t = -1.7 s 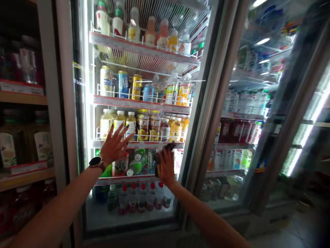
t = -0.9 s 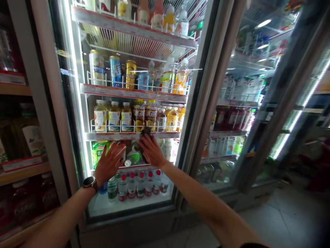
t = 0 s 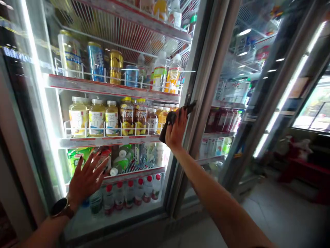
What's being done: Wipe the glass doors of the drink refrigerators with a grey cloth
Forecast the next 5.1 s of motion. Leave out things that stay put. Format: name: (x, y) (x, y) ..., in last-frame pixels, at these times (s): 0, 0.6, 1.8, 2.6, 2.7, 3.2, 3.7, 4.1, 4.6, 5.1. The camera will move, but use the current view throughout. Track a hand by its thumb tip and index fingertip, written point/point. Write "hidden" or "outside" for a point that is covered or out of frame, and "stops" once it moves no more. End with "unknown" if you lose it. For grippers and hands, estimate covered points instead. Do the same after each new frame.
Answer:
dark grey cloth: (174, 121) (168, 124) (124, 170) (107, 152) (122, 114) (109, 176) (132, 152) (163, 116) (152, 163) (158, 189)
left hand: (105, 172)/(108, 160) (104, 172)/(109, 161) (100, 173)/(107, 161) (83, 161)/(82, 148) (84, 161)/(82, 148) (84, 162)/(82, 149) (115, 162)/(122, 149) (120, 160)/(131, 148) (120, 161)/(132, 150) (97, 201)/(113, 191)
right hand: (170, 125)/(177, 110) (163, 129)/(172, 115) (120, 181)/(114, 169) (114, 164)/(99, 159) (122, 133)/(110, 119) (122, 180)/(104, 181) (134, 165)/(124, 158) (158, 130)/(152, 117) (158, 169)/(148, 167) (156, 186)/(166, 177)

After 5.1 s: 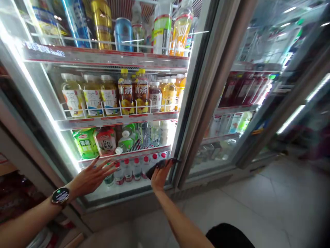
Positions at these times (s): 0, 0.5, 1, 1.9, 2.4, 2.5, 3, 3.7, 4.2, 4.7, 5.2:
dark grey cloth: (160, 166) (161, 147) (153, 139) (129, 157) (99, 90) (103, 112) (72, 65) (91, 31) (113, 85) (122, 138) (146, 122)
left hand: (104, 176)/(117, 168) (106, 164)/(115, 157) (105, 164)/(115, 158) (105, 165)/(115, 158) (114, 135)/(106, 111) (118, 141)/(113, 119) (102, 97)/(102, 71) (119, 74)/(122, 46) (123, 109)/(132, 92) (127, 146)/(139, 138) (148, 136)/(158, 124)
right hand: (159, 163)/(169, 155) (156, 151)/(168, 143) (145, 146)/(157, 136) (128, 157)/(124, 143) (100, 116)/(95, 94) (104, 133)/(97, 115) (165, 118)/(167, 100) (167, 118)/(173, 99) (169, 117)/(174, 98) stops

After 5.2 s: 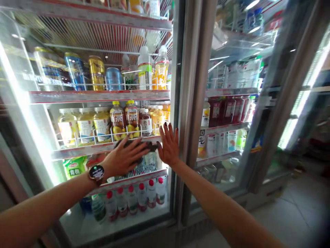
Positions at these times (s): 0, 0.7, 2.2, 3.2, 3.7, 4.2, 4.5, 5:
dark grey cloth: (135, 149) (111, 182) (76, 159) (128, 138) (112, 111) (96, 163) (92, 136) (71, 124)
left hand: (137, 164)/(146, 151) (115, 189)/(127, 181) (83, 162)/(96, 152) (130, 156)/(138, 141) (121, 124)/(125, 105) (99, 172)/(111, 162) (101, 152)/(104, 135) (83, 137)/(86, 119)
right hand: (158, 143)/(161, 128) (158, 143)/(160, 129) (158, 145)/(160, 131) (149, 144)/(149, 130) (150, 143)/(148, 130) (140, 147)/(139, 132) (125, 151)/(122, 136) (126, 152)/(121, 137)

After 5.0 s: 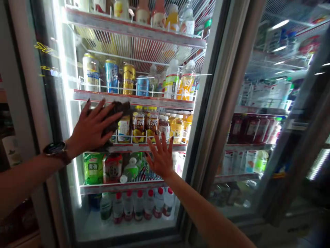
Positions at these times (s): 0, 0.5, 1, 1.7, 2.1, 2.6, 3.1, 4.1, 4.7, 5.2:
dark grey cloth: (107, 121) (106, 192) (112, 184) (158, 186) (160, 119) (141, 183) (144, 183) (102, 115) (130, 139) (152, 136)
left hand: (114, 134)/(121, 118) (100, 197)/(118, 194) (112, 194)/(123, 183) (149, 193)/(164, 189) (160, 137)/(173, 123) (132, 185)/(149, 188) (137, 189)/(152, 187) (107, 133)/(115, 117) (133, 151)/(141, 137) (113, 140)/(122, 128)
right hand: (147, 154)/(148, 139) (147, 154)/(148, 139) (147, 154)/(148, 140) (180, 151)/(183, 138) (181, 151)/(186, 138) (182, 150)/(189, 137) (183, 151)/(188, 138) (183, 152)/(186, 138) (159, 153)/(165, 137) (151, 148)/(138, 142)

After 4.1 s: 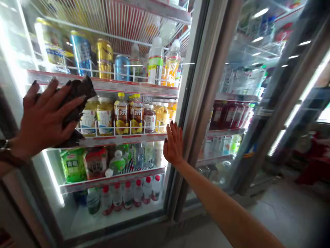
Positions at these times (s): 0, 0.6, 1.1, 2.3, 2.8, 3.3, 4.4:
dark grey cloth: (68, 107) (109, 133) (134, 129) (113, 141) (153, 96) outside outside
left hand: (78, 128)/(85, 109) (113, 146)/(120, 130) (86, 136)/(95, 121) (73, 120)/(54, 88) unknown
right hand: (166, 143)/(168, 129) (140, 146)/(143, 128) (133, 141)/(117, 136) (113, 146)/(99, 135) (147, 105)/(145, 77) outside outside

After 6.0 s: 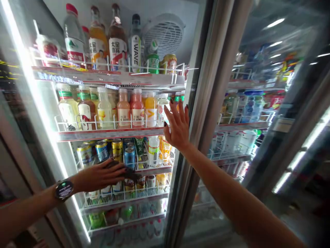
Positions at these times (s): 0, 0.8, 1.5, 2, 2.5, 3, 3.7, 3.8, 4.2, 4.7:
dark grey cloth: (118, 172) (83, 128) (130, 102) (140, 158) (143, 170) (123, 143) (110, 171) (113, 186) (115, 132) (84, 109)
left hand: (113, 178)/(125, 174) (88, 147)/(95, 134) (130, 122)/(140, 109) (138, 164)/(150, 160) (136, 174)/(150, 169) (125, 161)/(130, 148) (112, 181)/(116, 169) (109, 193)/(119, 185) (121, 152)/(122, 136) (99, 131)/(98, 113)

